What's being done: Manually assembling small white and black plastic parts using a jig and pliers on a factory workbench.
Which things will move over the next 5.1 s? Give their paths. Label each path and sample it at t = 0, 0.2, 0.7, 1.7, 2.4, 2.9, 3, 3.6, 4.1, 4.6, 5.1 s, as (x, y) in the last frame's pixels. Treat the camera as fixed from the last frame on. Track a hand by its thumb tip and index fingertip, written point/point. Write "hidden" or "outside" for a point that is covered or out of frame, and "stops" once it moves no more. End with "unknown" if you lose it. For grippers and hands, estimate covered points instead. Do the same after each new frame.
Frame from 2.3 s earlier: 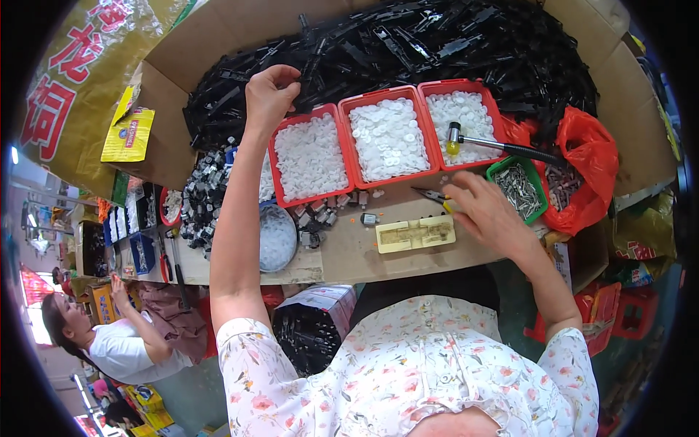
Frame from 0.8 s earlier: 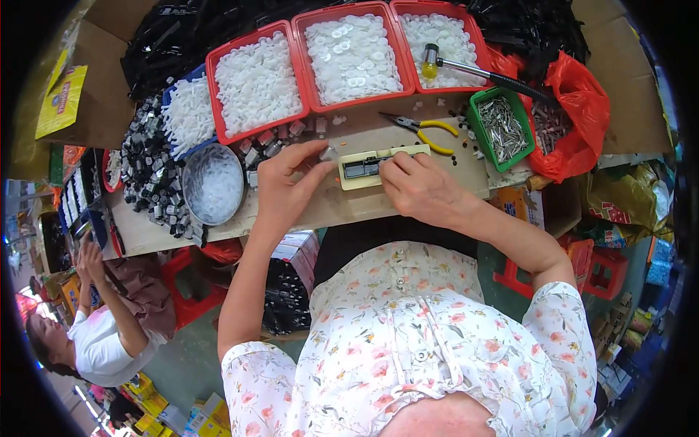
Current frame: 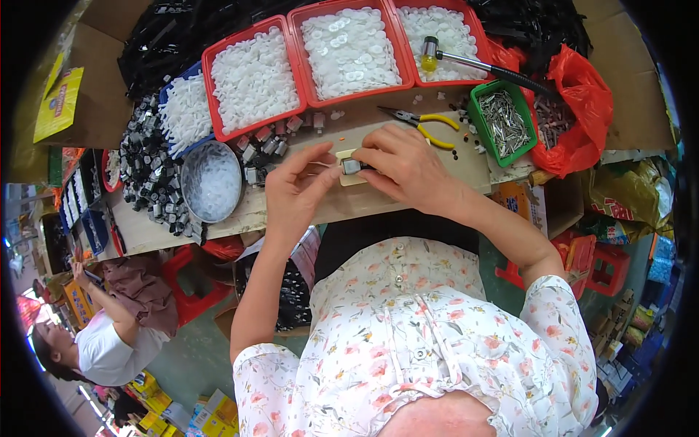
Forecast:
small white plastic gear: hidden hidden hidden hidden (230, 87) (349, 162) (354, 169) (371, 172) (370, 170) (374, 168) (366, 164)
thin metal axle pin: hidden hidden hidden hidden (447, 126) (359, 162) (362, 165) (378, 170) (373, 172) (376, 169) hidden
left hand: (340, 175)/(336, 148) (336, 178)/(334, 159) (347, 183)/(348, 163) (243, 90)/(241, 83) (239, 83)/(235, 77) (337, 160)/(340, 155) (340, 164)/(343, 161) (356, 166)/(360, 165) (361, 169)/(360, 161) (374, 180)/(363, 156) (372, 187)/(370, 167)
right hand: (368, 179)/(358, 159) (369, 174)/(361, 158) (369, 174)/(360, 157) (509, 121)/(509, 115) (443, 128)/(441, 119) (363, 169)/(361, 159) (369, 170)/(364, 163) (383, 174)/(380, 166) (380, 178)/(383, 169) (386, 166)/(384, 158) (384, 161)/(380, 153)

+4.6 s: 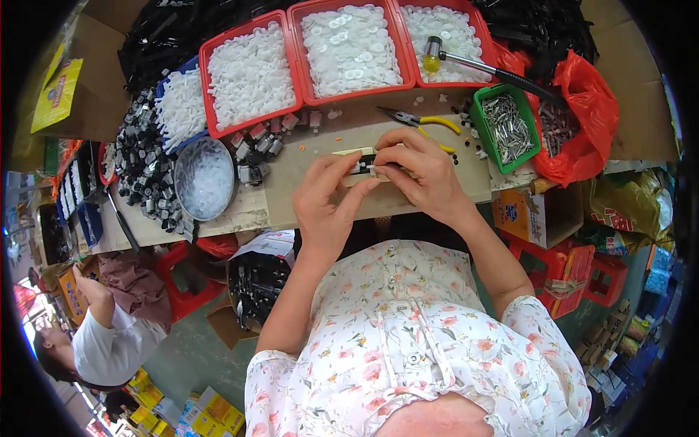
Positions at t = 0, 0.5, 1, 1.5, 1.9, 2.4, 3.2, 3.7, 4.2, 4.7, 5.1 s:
flat white disc gear: hidden hidden hidden hidden hidden (392, 128) (391, 140) (384, 159) (370, 165) stops
thin metal axle pin: hidden hidden hidden hidden (509, 121) (400, 126) (396, 138) (385, 162) hidden hidden hidden
left hand: (371, 182)/(360, 157) (368, 189)/(367, 169) (371, 186)/(368, 169) (340, 79)/(344, 70) (341, 62)/(345, 61) (384, 126)/(387, 120) (380, 147)/(380, 133) (382, 176)/(377, 147) (370, 192)/(369, 173) (370, 192)/(376, 177) (365, 192)/(375, 177)
right hand: (384, 169)/(383, 160) (382, 163)/(379, 155) (402, 156)/(399, 149) (507, 127)/(507, 118) (514, 126)/(515, 119) (408, 129)/(407, 120) (404, 145)/(403, 131) (394, 164)/(393, 155) (387, 170)/(388, 162) stops

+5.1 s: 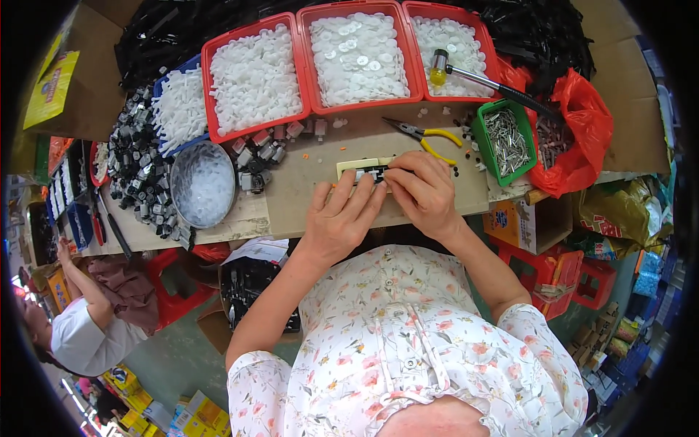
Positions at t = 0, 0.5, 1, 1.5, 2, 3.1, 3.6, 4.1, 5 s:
white plastic cam gear: hidden hidden hidden hidden hidden (462, 93) (445, 134) (446, 135) (426, 152)
thin metal axle pin: hidden hidden hidden hidden hidden (499, 131) (459, 135) (449, 142) (431, 153)
left hand: (366, 202)/(378, 187) (361, 202)/(377, 187) (366, 200)/(377, 184) (394, 155)/(400, 138) (444, 86)/(449, 80) (463, 86)/(457, 91) (445, 120)/(441, 127) (440, 125)/(437, 132) (426, 163)/(425, 141)
right hand: (392, 182)/(392, 174) (391, 181)/(391, 173) (391, 185)/(389, 175) (511, 147)/(513, 138) (505, 145)/(508, 142) (503, 134)/(503, 130) (464, 138)/(469, 133) (453, 145)/(462, 137) (439, 157)/(441, 146)

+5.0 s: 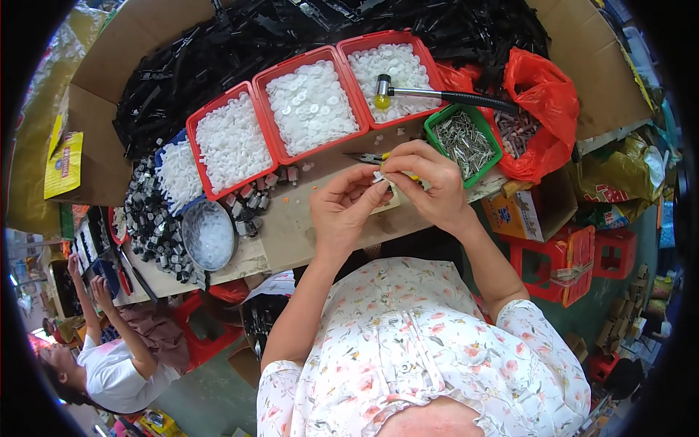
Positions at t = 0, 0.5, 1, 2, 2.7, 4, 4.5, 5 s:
white plastic cam gear: (378, 177) (373, 179) (369, 189) (351, 204) hidden hidden (356, 201) (356, 201)
thin metal axle pin: (382, 177) (376, 180) (372, 190) hidden hidden hidden hidden hidden
left hand: (380, 186)/(377, 167) (370, 187)/(372, 161) (371, 201)/(371, 175) (355, 225)/(356, 211) (358, 218)/(364, 200) (192, 186)/(189, 172) (165, 174)/(163, 168) (169, 201)/(166, 192)
right hand: (391, 178)/(389, 169) (387, 182)/(384, 172) (379, 195)/(384, 187) (365, 205)/(363, 198) (343, 216)/(344, 209) (527, 148)/(527, 143) (527, 135)/(526, 126) (517, 127)/(517, 120)

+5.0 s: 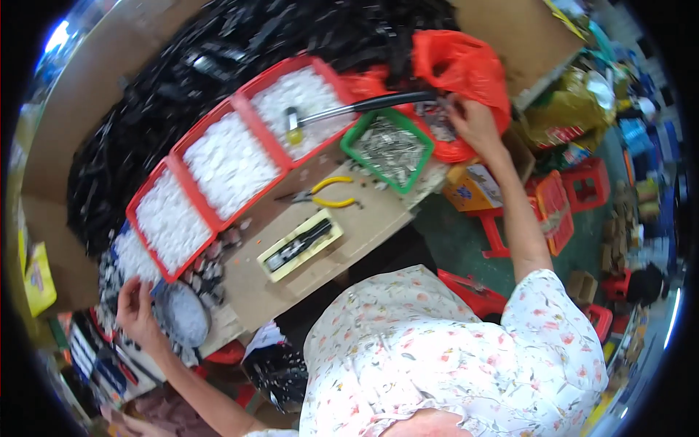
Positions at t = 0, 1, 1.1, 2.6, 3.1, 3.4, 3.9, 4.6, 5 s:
cream plastic jig: (300, 245) (300, 245) (300, 245) (300, 245) (312, 235) (304, 238) (315, 235) stops
long black plastic housing: (299, 244) (299, 244) (299, 244) (299, 244) (299, 244) (299, 244) (315, 235) (323, 228) (324, 229)
white plastic connecting rod: hidden (203, 285) (213, 281) hidden (310, 247) (317, 245) (312, 234) (326, 229) (327, 227)
small grey piston piece: hidden (383, 186) (367, 194) hidden (330, 245) (334, 242) (331, 225) (335, 225) (338, 224)
left hand: (141, 281)/(136, 274) (200, 292)/(194, 288) (206, 289)/(200, 285) (280, 245)/(278, 240) (304, 252)/(300, 245) (310, 254)/(305, 245) (301, 248)/(295, 242) (318, 241)/(316, 229) (318, 242)/(316, 230)
right hand: (453, 110)/(452, 102) (400, 176)/(392, 165) (377, 196)/(369, 185) (329, 264)/(319, 233) (339, 257)/(329, 238) (343, 254)/(332, 233) (345, 232)/(334, 218) stops

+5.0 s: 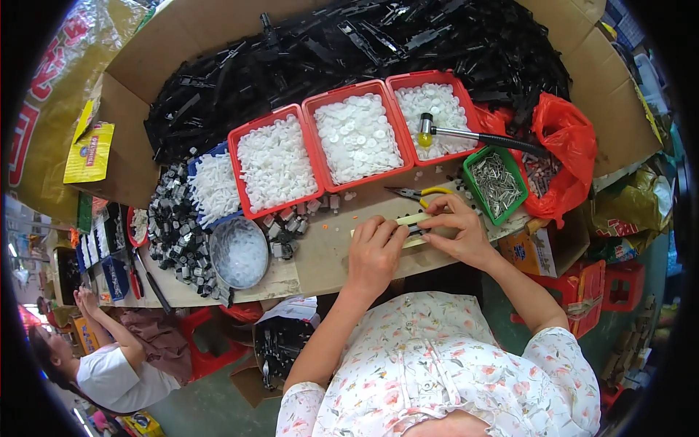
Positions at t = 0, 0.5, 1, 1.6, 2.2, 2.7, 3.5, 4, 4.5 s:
long black plastic cover: hidden hidden hidden hidden (413, 246) (422, 234) (396, 232) (389, 232) (421, 225)
left hand: (399, 240)/(403, 228) (397, 237)/(404, 222) (414, 228)/(410, 216) (396, 227)/(390, 220) (391, 233)/(398, 223) (405, 244)/(391, 223) (357, 265)/(349, 250) (366, 258)/(362, 243) (407, 250)/(403, 230)
right hand: (428, 240)/(423, 225) (435, 223)/(433, 213) (440, 42)/(424, 28) (437, 24)/(428, 10) (420, 263)/(404, 243) (443, 236)/(437, 219) (416, 240)/(410, 220) (407, 239)/(401, 222) (471, 149)/(465, 132)

